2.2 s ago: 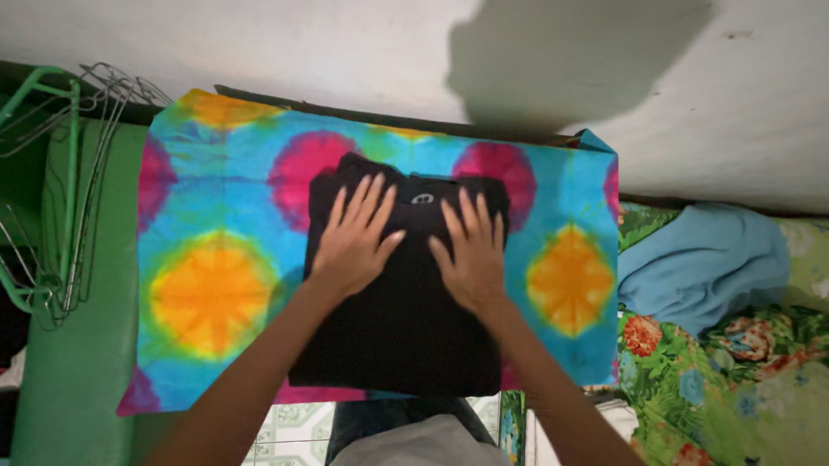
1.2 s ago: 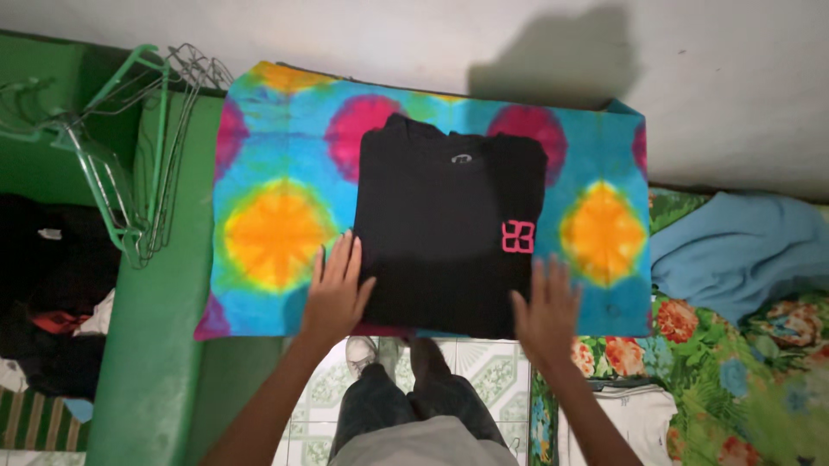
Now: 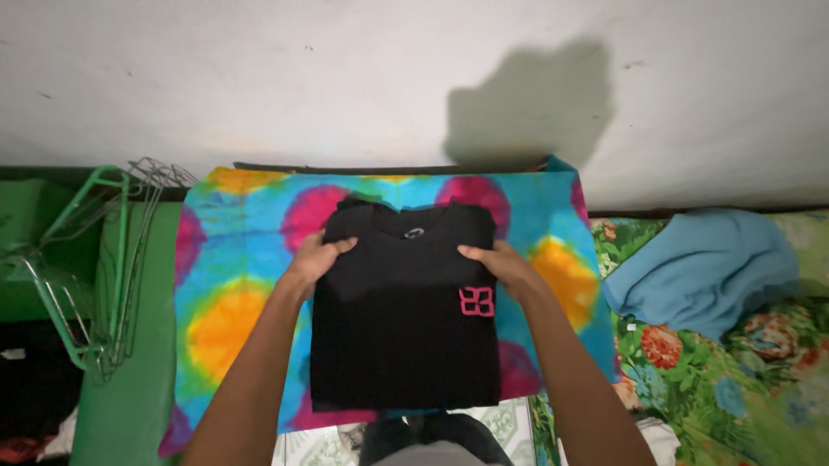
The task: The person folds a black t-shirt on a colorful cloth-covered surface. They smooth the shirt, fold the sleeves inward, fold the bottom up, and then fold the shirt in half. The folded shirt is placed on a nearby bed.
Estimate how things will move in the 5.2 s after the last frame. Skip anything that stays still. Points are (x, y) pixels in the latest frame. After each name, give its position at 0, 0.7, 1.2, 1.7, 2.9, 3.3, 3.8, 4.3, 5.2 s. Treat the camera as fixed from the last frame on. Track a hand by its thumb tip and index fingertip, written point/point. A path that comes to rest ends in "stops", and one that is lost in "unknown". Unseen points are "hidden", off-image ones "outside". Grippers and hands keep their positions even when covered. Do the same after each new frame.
black t-shirt with pink number: (405, 308) (418, 311) (552, 332) outside outside outside hidden hidden hidden
plain black shirt: (23, 360) (23, 360) (23, 360) (23, 360) (23, 360) (23, 360) (23, 360) (23, 360) outside
left hand: (357, 241)/(351, 235) (374, 277)/(371, 258) (498, 323)/(498, 269) outside/(699, 424) (716, 395)/(705, 374) (451, 415)/(454, 374) outside outside outside
right hand: (460, 249)/(463, 249) (483, 286)/(479, 259) (635, 379)/(638, 333) outside outside (785, 426)/(721, 397) outside outside/(9, 455) outside

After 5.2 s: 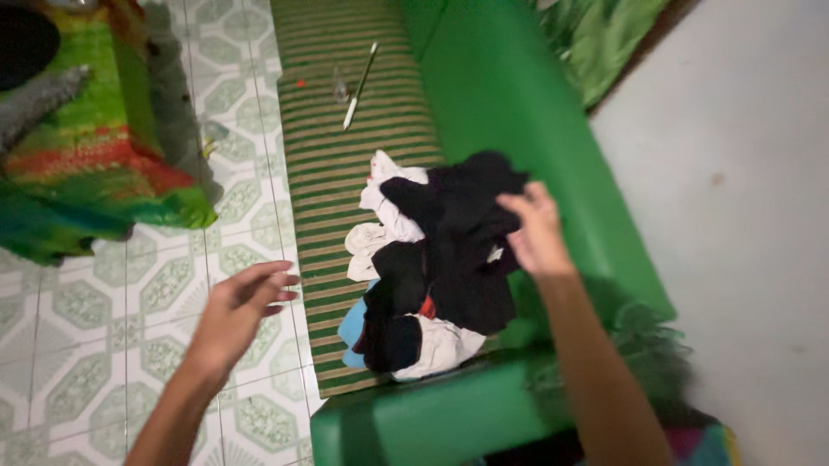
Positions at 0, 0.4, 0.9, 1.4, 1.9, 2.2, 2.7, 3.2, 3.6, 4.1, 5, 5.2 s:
plain black shirt: (464, 214) (468, 343) (467, 408) (535, 325) (630, 427) outside outside outside outside outside outside outside
light green plastic hanger: hidden hidden hidden (630, 253) outside outside outside outside outside outside outside outside
left hand: (281, 279)/(292, 269) (347, 329)/(386, 348) (360, 323)/(368, 319) (436, 339)/(446, 329) outside outside outside outside outside outside outside outside
right hand: (509, 201)/(517, 192) (563, 371)/(523, 347) outside outside outside outside outside outside outside outside outside outside

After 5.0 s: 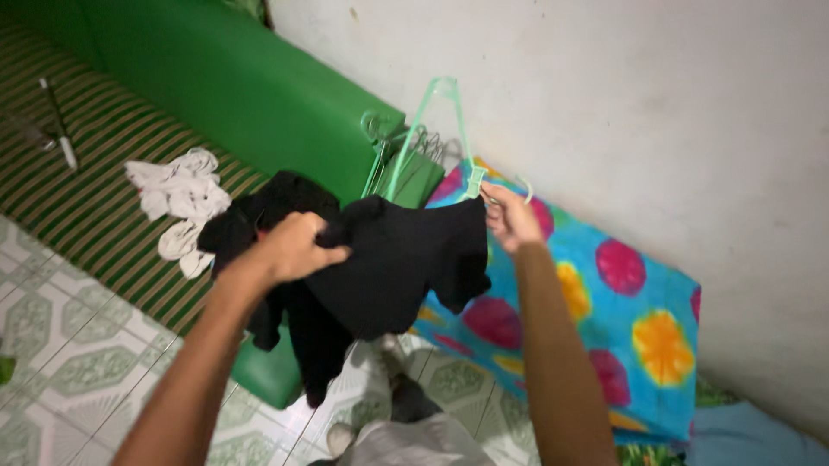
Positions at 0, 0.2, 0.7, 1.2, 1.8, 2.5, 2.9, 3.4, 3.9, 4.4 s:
plain black shirt: (376, 274) (380, 277) (326, 271) (280, 262) (267, 289) (281, 276) (309, 259) (501, 269) (730, 224) (549, 263)
light green plastic hanger: (438, 168) (431, 147) (428, 133) (389, 161) (363, 176) (387, 157) stops
left hand: (344, 259)/(328, 248) (370, 256)/(358, 241) (246, 212)/(241, 216) (179, 199)/(185, 200) (157, 240)/(161, 247) (195, 232)/(202, 234) (201, 190)/(196, 184) (406, 135)/(406, 151) (630, 51)/(642, 51) (523, 183)/(508, 168)
right hand: (486, 186)/(482, 188) (475, 178)/(471, 175) (457, 145)/(457, 144) (396, 171)/(399, 178) (359, 178)/(367, 170) (330, 252)/(336, 226) (443, 219)/(420, 202) (738, 177)/(704, 167) outside (624, 312)/(627, 310)

